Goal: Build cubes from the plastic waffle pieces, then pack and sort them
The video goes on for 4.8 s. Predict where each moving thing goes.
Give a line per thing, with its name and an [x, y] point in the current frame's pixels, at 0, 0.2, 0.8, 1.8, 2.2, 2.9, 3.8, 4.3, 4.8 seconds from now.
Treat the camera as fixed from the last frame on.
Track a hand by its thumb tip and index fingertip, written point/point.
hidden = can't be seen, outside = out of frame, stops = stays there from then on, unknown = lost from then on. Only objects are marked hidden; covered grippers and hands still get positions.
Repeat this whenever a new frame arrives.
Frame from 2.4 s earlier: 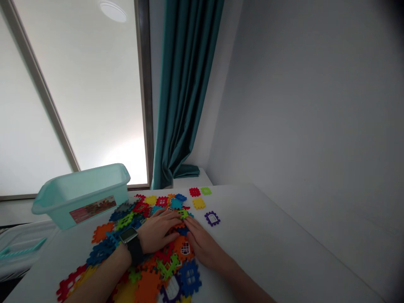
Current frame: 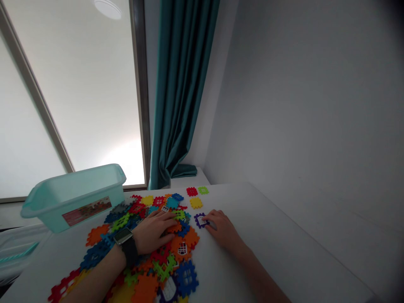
blue waffle window piece: [177, 197] [177, 197] [177, 197] [176, 197] [177, 195] [167, 214] [172, 219] [175, 217] [176, 211]
left hand: [174, 237]/[179, 228] [173, 237]/[179, 228] [172, 234]/[178, 225] [160, 221]/[165, 214] [161, 221]/[165, 214] [161, 208]/[160, 211] [170, 218]/[167, 218] [170, 215]/[170, 222] [170, 221]/[174, 206]
right hand: [207, 226]/[201, 222] [207, 226]/[202, 222] [203, 220]/[198, 217] [180, 202]/[179, 199] [181, 199]/[180, 198] [179, 210]/[178, 213] [182, 223]/[182, 228] [186, 221]/[183, 222] [187, 222]/[183, 211]

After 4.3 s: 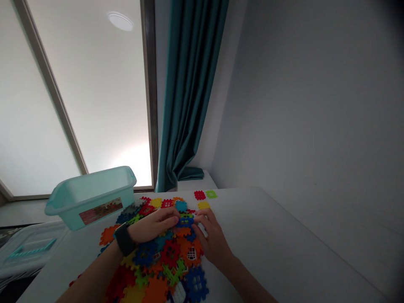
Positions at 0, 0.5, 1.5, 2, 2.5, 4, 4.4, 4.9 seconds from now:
left hand: [180, 219]/[179, 225] [179, 224]/[183, 209] [175, 221]/[181, 211] [176, 222]/[180, 213] [180, 213]/[179, 219] [183, 229]/[183, 213] [182, 229]/[185, 209] [181, 227]/[183, 210]
right hand: [195, 225]/[192, 226] [196, 226]/[192, 215] [197, 225]/[192, 220] [196, 225]/[192, 221] [200, 220]/[198, 222] [195, 226]/[190, 222] stops

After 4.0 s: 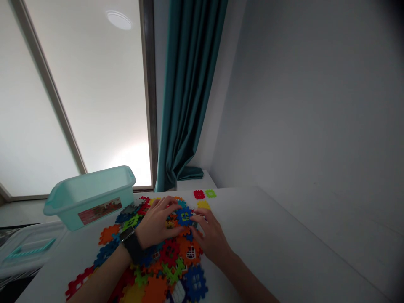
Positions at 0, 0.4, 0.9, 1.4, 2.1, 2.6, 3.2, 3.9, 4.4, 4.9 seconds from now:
blue waffle window piece: [185, 216] [186, 218] [187, 216] [209, 221] [228, 232] [228, 232] [228, 210] [223, 194] stops
left hand: [182, 228]/[182, 212] [182, 228]/[185, 209] [181, 226]/[183, 209] [181, 227]/[185, 221] [185, 236]/[190, 230] [209, 271]/[216, 255] [211, 281]/[219, 267] [206, 280]/[220, 268] [204, 279]/[219, 265] [203, 278]/[219, 265]
right hand: [194, 226]/[190, 221] [194, 227]/[189, 219] [195, 226]/[190, 219] [216, 229]/[211, 221] [234, 241]/[229, 236] [235, 254]/[227, 242] [232, 226]/[226, 213] [225, 205]/[222, 195] [226, 207]/[223, 197] unknown

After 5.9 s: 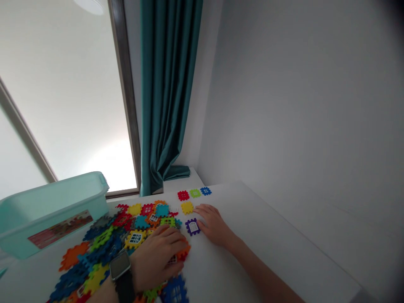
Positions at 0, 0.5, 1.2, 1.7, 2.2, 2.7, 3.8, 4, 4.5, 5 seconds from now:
lime green waffle window piece: [168, 222] [168, 222] [167, 223] [141, 244] [140, 252] [140, 252] [142, 258] [145, 251] [140, 253] [142, 254]
left hand: [183, 266]/[190, 253] [146, 264]/[158, 253] [132, 266]/[143, 258] [130, 264]/[133, 234] [136, 268]/[134, 242] [135, 266]/[134, 239] [132, 267]/[135, 251] [129, 260]/[134, 260] [127, 256]/[124, 269] [128, 258]/[128, 267]
right hand: [199, 222]/[192, 212] [176, 230]/[169, 222] [177, 228]/[171, 223] [158, 250]/[147, 245] [156, 259]/[149, 248] [156, 257]/[151, 244] [158, 254]/[151, 256] [158, 246]/[158, 250] [157, 246]/[158, 254] [157, 248]/[156, 251]

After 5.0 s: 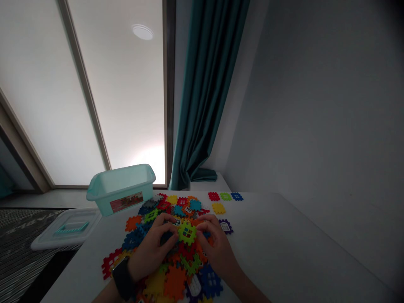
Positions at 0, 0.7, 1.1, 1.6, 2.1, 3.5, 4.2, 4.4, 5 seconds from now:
lime green waffle window piece: [187, 232] [182, 232] [184, 234] [184, 233] [185, 231] [228, 197] stops
left hand: [177, 233]/[176, 240] [178, 245]/[175, 226] [179, 246]/[176, 225] [179, 245]/[177, 226] [182, 242]/[179, 225] [201, 218]/[206, 214] stops
right hand: [199, 231]/[197, 234] [196, 243]/[189, 237] [192, 245]/[188, 239] [192, 244]/[189, 237] [194, 240]/[189, 234] [234, 201]/[230, 197] [231, 199]/[227, 195] stops

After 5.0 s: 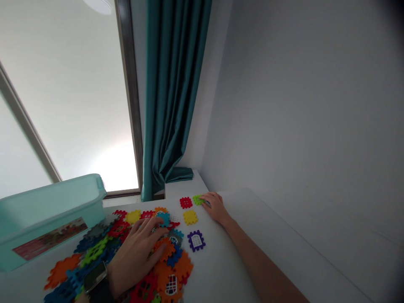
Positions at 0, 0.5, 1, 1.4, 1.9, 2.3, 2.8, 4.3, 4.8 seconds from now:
turquoise solid waffle piece: [163, 219] [163, 219] [163, 219] [163, 219] [163, 219] [151, 238] [139, 265] [140, 273] [145, 273]
left hand: [161, 243]/[169, 234] [160, 243]/[167, 235] [142, 240]/[148, 230] [126, 251]/[133, 243] [124, 255]/[132, 246] [127, 263]/[133, 242] [123, 286]/[127, 263] [123, 298]/[126, 278] [127, 297]/[131, 268]
right hand: [203, 204]/[199, 199] [204, 203]/[200, 199] [178, 218]/[172, 214] [163, 228]/[159, 219] [166, 228]/[160, 214] [153, 249]/[149, 235] [140, 285]/[136, 275] [155, 284]/[145, 285] [154, 271]/[153, 271]

